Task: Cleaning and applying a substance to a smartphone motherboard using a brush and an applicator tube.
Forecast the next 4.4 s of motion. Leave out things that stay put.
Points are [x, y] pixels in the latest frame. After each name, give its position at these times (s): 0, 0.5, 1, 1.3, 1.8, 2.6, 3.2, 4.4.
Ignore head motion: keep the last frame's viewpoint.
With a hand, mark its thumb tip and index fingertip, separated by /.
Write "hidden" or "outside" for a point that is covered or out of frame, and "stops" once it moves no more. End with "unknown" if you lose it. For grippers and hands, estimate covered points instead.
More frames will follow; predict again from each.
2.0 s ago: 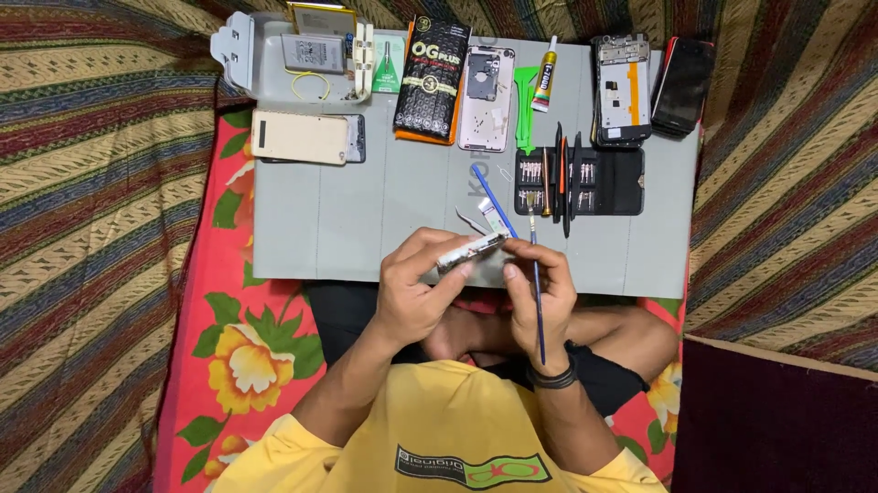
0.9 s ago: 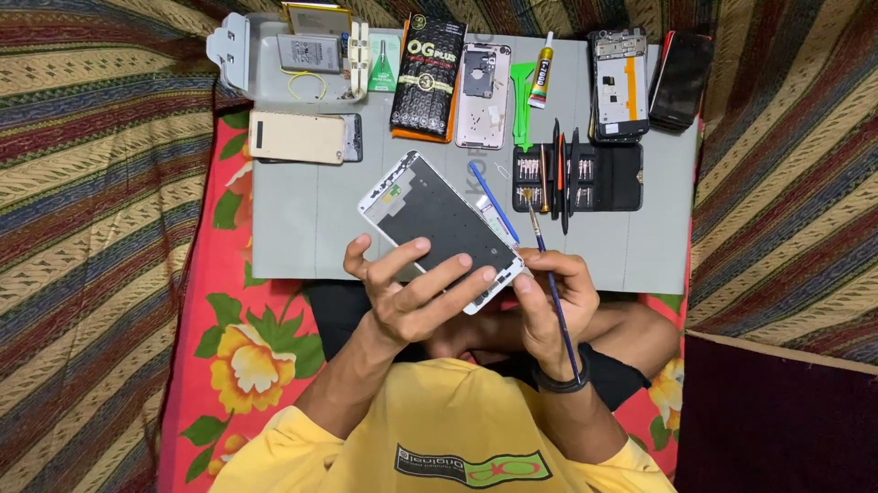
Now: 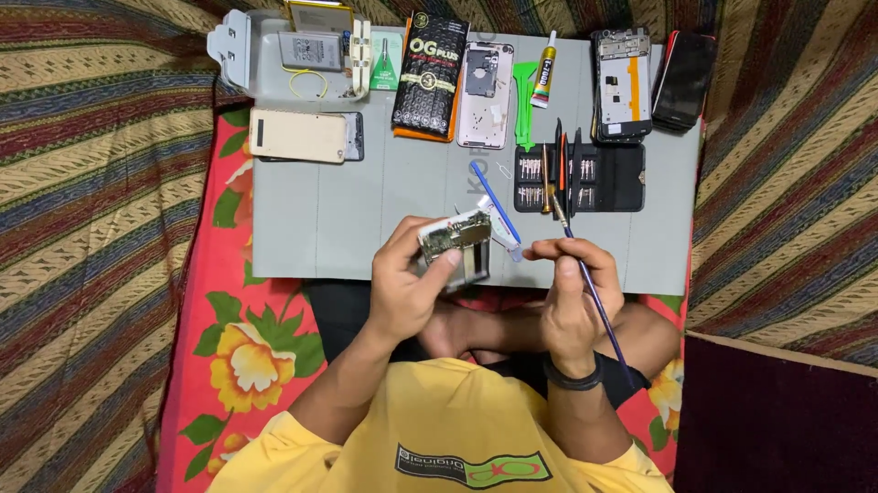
white smartphone frame with green motherboard: [457, 252] [460, 269] [464, 266] [463, 268] [465, 270] [466, 276] [475, 297] [479, 333]
thin brush with dark blue handle: [590, 285] [580, 290] [586, 288] [588, 290] [588, 290] [574, 283] [557, 287] [564, 292]
left hand: [456, 253]/[459, 227] [457, 266]/[460, 246] [467, 273]/[468, 247] [468, 274]/[469, 247] [466, 275]/[466, 254] [468, 276]/[466, 254] [472, 290]/[470, 249] [478, 302]/[496, 238]
right hand: [565, 257]/[562, 244] [552, 264]/[546, 251] [559, 266]/[551, 250] [556, 266]/[548, 253] [556, 265]/[548, 255] [549, 264]/[543, 254] [515, 286]/[534, 263] [511, 319]/[557, 268]

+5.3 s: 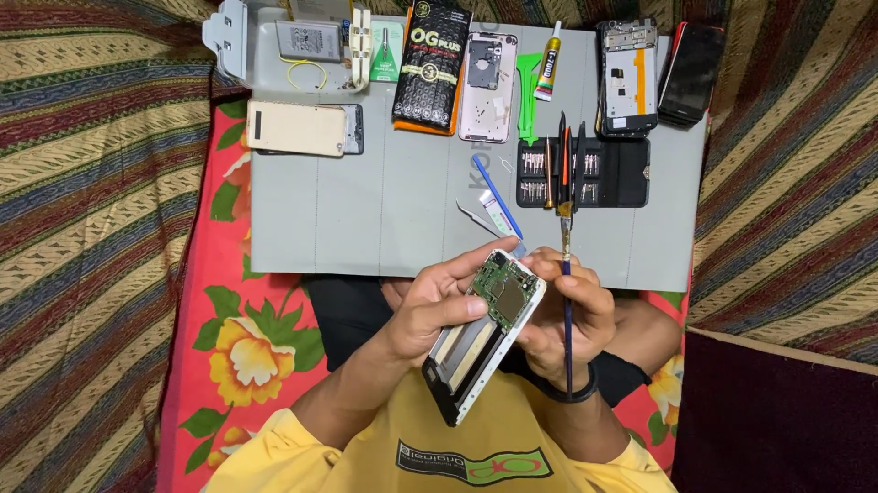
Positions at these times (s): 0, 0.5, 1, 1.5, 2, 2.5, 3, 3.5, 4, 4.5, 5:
left hand: [483, 308]/[505, 241] [484, 311]/[506, 238] [480, 323]/[494, 241] [500, 326]/[498, 238] [496, 318]/[487, 238] [491, 313]/[482, 240] [489, 313]/[476, 243] stops
right hand: [510, 329]/[560, 284] [502, 338]/[555, 296] [505, 341]/[556, 307] [518, 334]/[565, 304] [538, 326]/[567, 286] [533, 320]/[562, 276] [535, 315]/[555, 273] [530, 307]/[553, 263] [532, 303]/[556, 258] stops

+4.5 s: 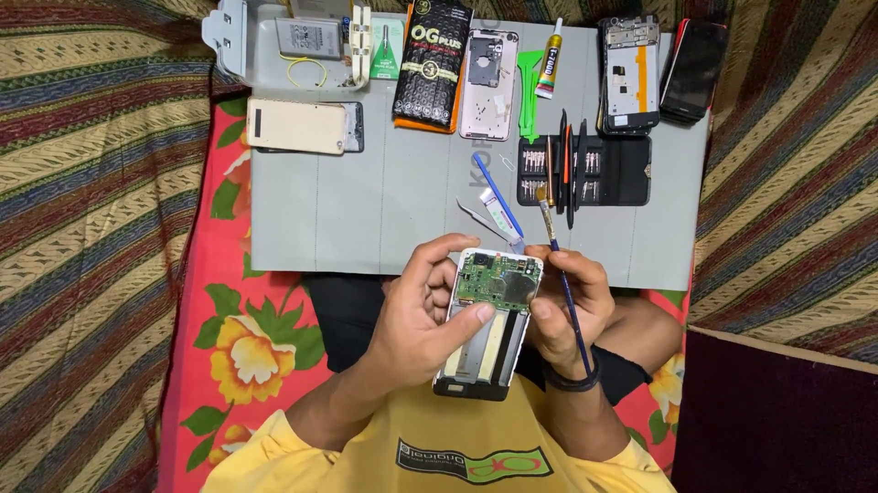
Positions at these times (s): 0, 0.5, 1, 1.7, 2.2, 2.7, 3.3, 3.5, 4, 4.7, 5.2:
white smartphone frame with green motherboard: [487, 323] [487, 325] [488, 323] [490, 321] [492, 319] [490, 321] [488, 320] [484, 320] [481, 338] [471, 345] [469, 344]
thin brush with dark blue handle: [567, 285] [565, 285] [564, 284] [565, 284] [565, 284] [564, 284] [561, 284] [559, 286] [565, 294] [568, 303] [566, 302]
left hand: [492, 307]/[475, 239] [490, 306]/[473, 239] [491, 304]/[474, 237] [498, 305]/[478, 232] [503, 310]/[482, 229] [499, 311]/[479, 227] [490, 303]/[478, 228] [482, 295]/[480, 224] [482, 306]/[493, 231] [467, 307]/[506, 246] [462, 307]/[504, 244]
right hand: [528, 301]/[553, 259] [529, 300]/[551, 256] [531, 297]/[551, 254] [534, 291]/[552, 252] [536, 284]/[552, 252] [535, 284]/[549, 250] [531, 284]/[545, 250] [528, 285]/[542, 251] [537, 316]/[550, 265] [526, 324]/[548, 279] [524, 321]/[546, 278]

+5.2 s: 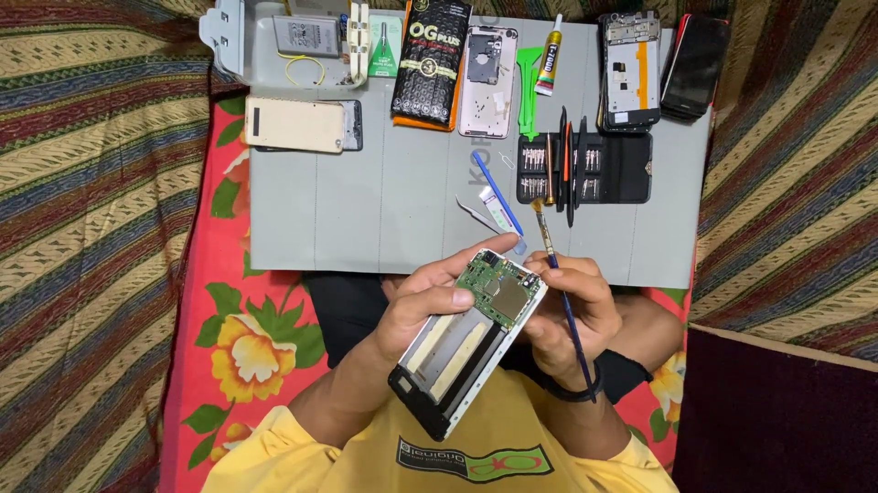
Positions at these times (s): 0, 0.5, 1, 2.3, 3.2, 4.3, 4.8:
white smartphone frame with green motherboard: [468, 342] [484, 327] [490, 315] [497, 309] [516, 293] [511, 286] [512, 283]
thin brush with dark blue handle: [565, 300] [561, 287] [551, 274] [546, 272] [580, 270] stops
left hand: [461, 305]/[503, 242] [478, 309]/[484, 229] [495, 302]/[484, 223] [520, 314]/[499, 227] [488, 292]/[503, 265] [473, 284]/[488, 261] [478, 290]/[491, 257]
right hand: [523, 319]/[545, 276] [541, 295]/[543, 259] [531, 266]/[531, 240] [529, 257]/[527, 234] [559, 249]/[567, 230] [551, 252]/[570, 239] [554, 246]/[567, 230]

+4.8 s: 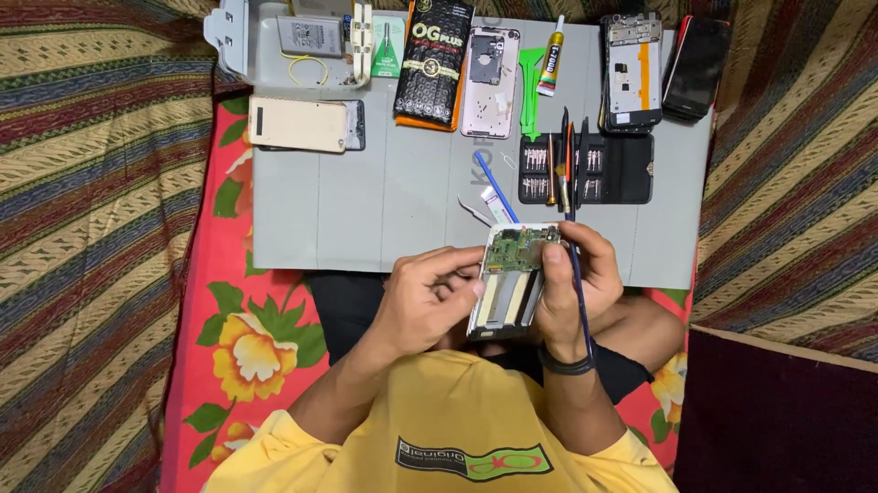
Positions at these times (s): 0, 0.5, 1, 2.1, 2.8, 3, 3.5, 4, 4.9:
white smartphone frame with green motherboard: [512, 281] [457, 274] [396, 228] [405, 216] [405, 218] [407, 218] [409, 218] [409, 217] [520, 246]
thin brush with dark blue handle: [576, 271] [501, 270] [522, 192] [521, 204] [512, 203] [504, 203] hidden hidden hidden
flat metal pry tool with white and purple label: [497, 208] [497, 208] [497, 208] [497, 208] [497, 208] [497, 208] [494, 211] [492, 214] [524, 200]
blue plastic spudger: [499, 192] [499, 192] [499, 192] [499, 188] [484, 184] stops
left hand: [478, 288]/[491, 255] [464, 282]/[471, 268] [369, 198]/[410, 189] [364, 190]/[411, 172] [367, 191]/[413, 173] [368, 192]/[414, 175] [371, 191]/[416, 174] [373, 190]/[417, 172] [495, 211]/[553, 212]
right hand: [554, 244]/[566, 229] [476, 234]/[488, 208] [530, 196]/[516, 189] [519, 220]/[524, 220] [510, 209]/[519, 210] [506, 203]/[512, 196] [488, 200]/[498, 197] [497, 213]/[505, 203] [495, 212]/[503, 202]

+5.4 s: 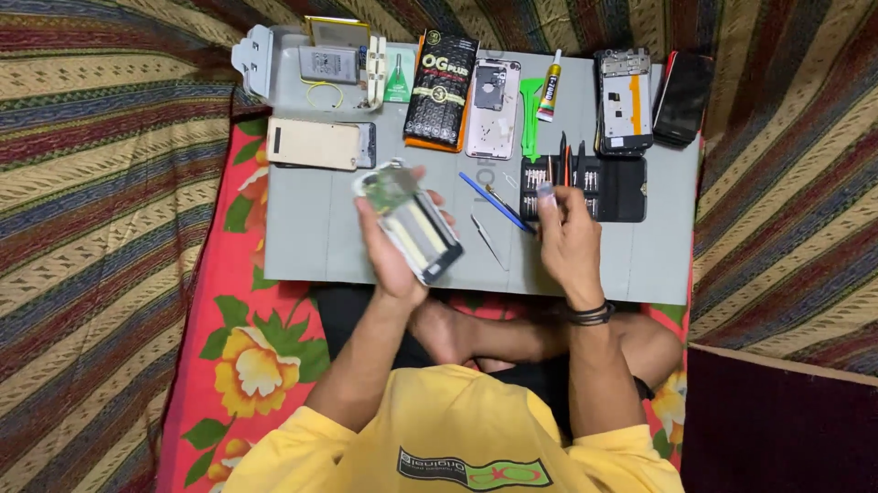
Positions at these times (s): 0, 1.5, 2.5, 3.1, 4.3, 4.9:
white smartphone frame with green motherboard: [407, 223] [482, 259] [484, 258] stops
flat metal pry tool with white and purple label: [546, 196] [553, 304] [556, 303] [553, 293] stops
left hand: [349, 200]/[414, 168] [466, 221]/[497, 188] [477, 224]/[498, 186] [475, 217]/[507, 190] [465, 207]/[528, 214] [466, 210]/[532, 214]
right hand: [549, 202]/[547, 197] [526, 291]/[521, 285] [526, 290]/[519, 286] [529, 285]/[526, 280] [523, 289]/[520, 282] [522, 289]/[519, 282]

